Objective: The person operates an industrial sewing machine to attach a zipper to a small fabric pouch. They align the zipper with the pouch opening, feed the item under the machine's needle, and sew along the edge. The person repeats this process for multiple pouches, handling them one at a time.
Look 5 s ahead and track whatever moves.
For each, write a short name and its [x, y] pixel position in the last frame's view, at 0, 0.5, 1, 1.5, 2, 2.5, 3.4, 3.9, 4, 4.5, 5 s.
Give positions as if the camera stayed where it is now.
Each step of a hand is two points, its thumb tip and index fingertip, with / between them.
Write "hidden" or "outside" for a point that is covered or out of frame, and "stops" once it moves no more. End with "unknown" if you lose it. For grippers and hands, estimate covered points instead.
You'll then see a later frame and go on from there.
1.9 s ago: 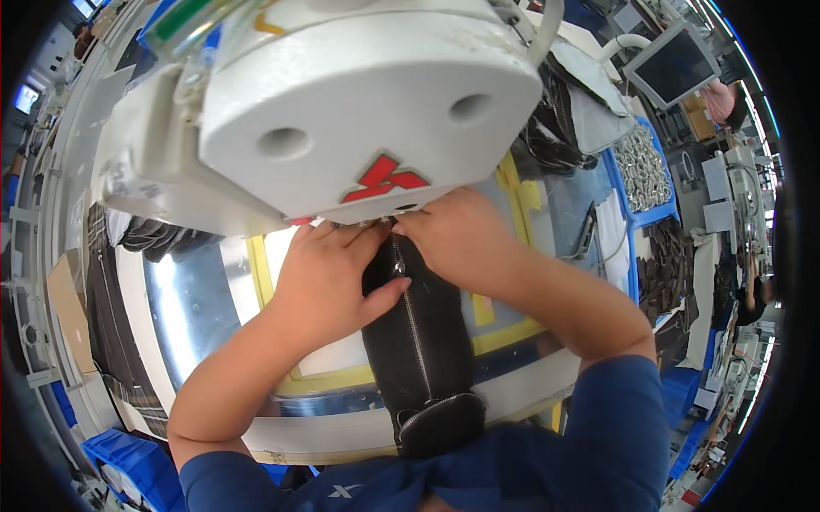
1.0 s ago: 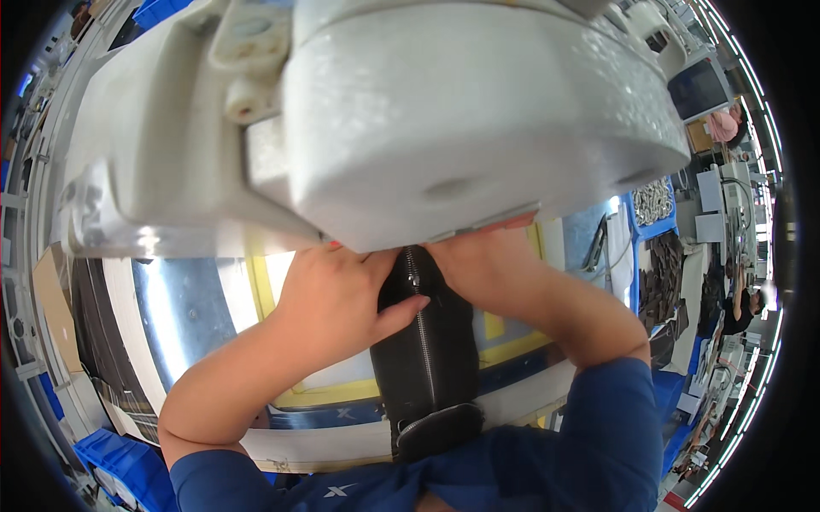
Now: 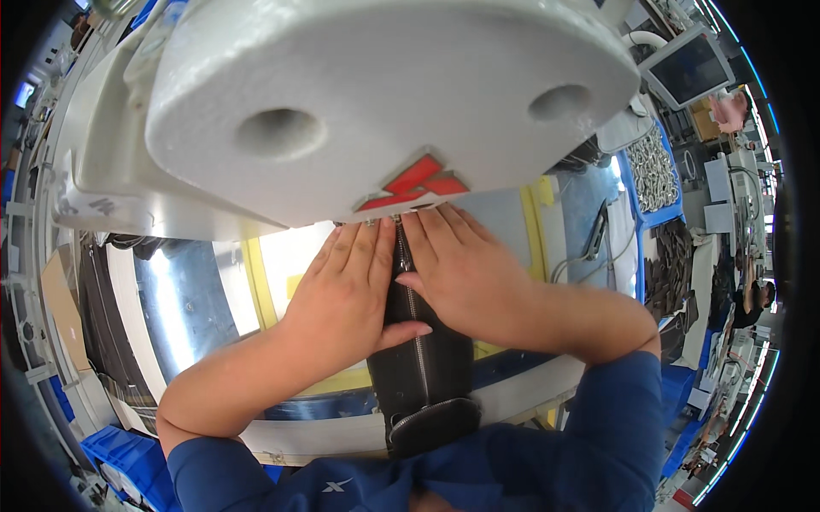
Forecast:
long black zippered fabric panel: [420, 343] [421, 344] [420, 342] [418, 334] [418, 316] [430, 332] stops
small zippered pouch with grey lining: [624, 128] [624, 128] [624, 128] [624, 128] [615, 57] [444, 302] [426, 301] [421, 309] [417, 308] [410, 293] [407, 266]
left hand: [419, 331]/[382, 223] [420, 324]/[389, 215] [415, 312]/[390, 218] [405, 311]/[378, 215] [408, 309]/[372, 220] [412, 300]/[407, 242] [359, 293]/[373, 279] [365, 267]/[353, 256] [364, 261]/[353, 255] [352, 232]/[340, 229] [335, 218]/[335, 199]
right hand: [407, 279]/[412, 216] [407, 276]/[413, 214] [407, 275]/[414, 211] [411, 292]/[421, 276] [599, 90]/[604, 80] [417, 371]/[425, 362] [447, 291]/[439, 279] [426, 264]/[435, 253] [423, 255]/[429, 247] [412, 220]/[424, 224] [408, 188]/[420, 187]

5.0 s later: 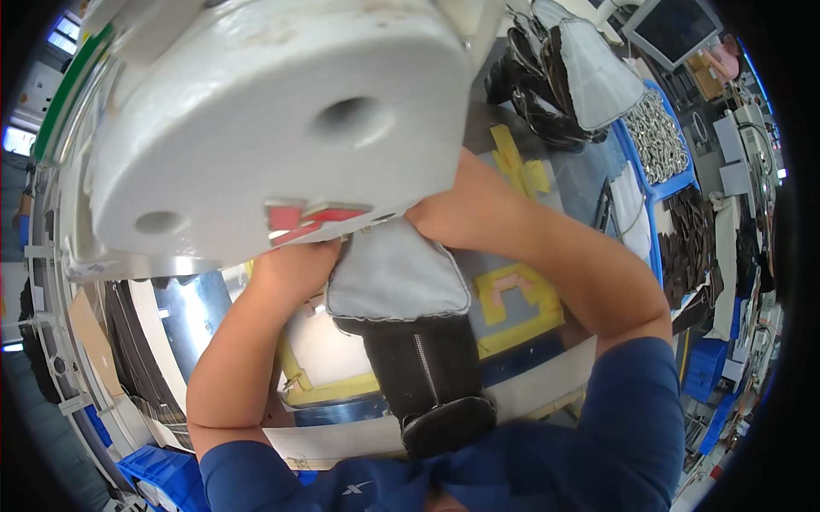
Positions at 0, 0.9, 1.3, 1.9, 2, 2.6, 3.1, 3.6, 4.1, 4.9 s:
small zippered pouch with grey lining: [396, 271] [389, 265] [400, 260] [405, 259] [406, 260] [402, 264] [402, 265] [411, 264] [384, 269] [376, 267]
left hand: [332, 231]/[330, 213] [335, 223]/[332, 203] [335, 222]/[335, 203] [347, 220]/[349, 205] [349, 219]/[352, 200] [349, 213]/[351, 200] [345, 324]/[339, 270] [378, 323]/[409, 262] [387, 340]/[385, 276] [391, 339]/[378, 283]
right hand: [394, 193]/[409, 190] [403, 194]/[408, 187] [410, 190]/[423, 186] [414, 184]/[425, 182] [420, 185]/[426, 183] [426, 194]/[429, 189] [422, 188]/[432, 181] [417, 188]/[433, 181] [409, 193]/[381, 178] [403, 190]/[380, 172]

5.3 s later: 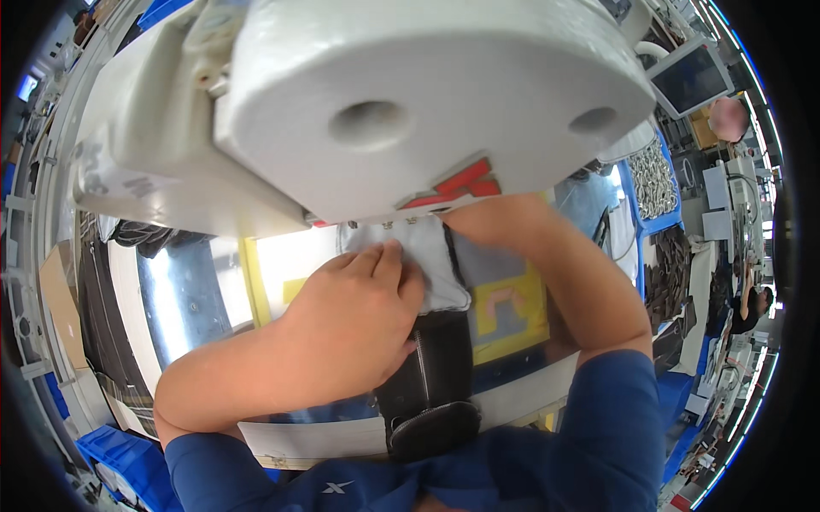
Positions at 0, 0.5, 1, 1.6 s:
long black zippered fabric panel: [427, 340] [434, 338] [434, 338] [590, 370]
small zippered pouch with grey lining: [415, 261] [419, 253] [421, 258] [671, 261]
left hand: [399, 340]/[405, 268] [409, 353]/[440, 282] [412, 461]/[446, 451] [396, 456]/[406, 456]
right hand: [435, 191]/[418, 170] [445, 185]/[446, 181] [463, 326]/[468, 289] [697, 276]/[700, 262]

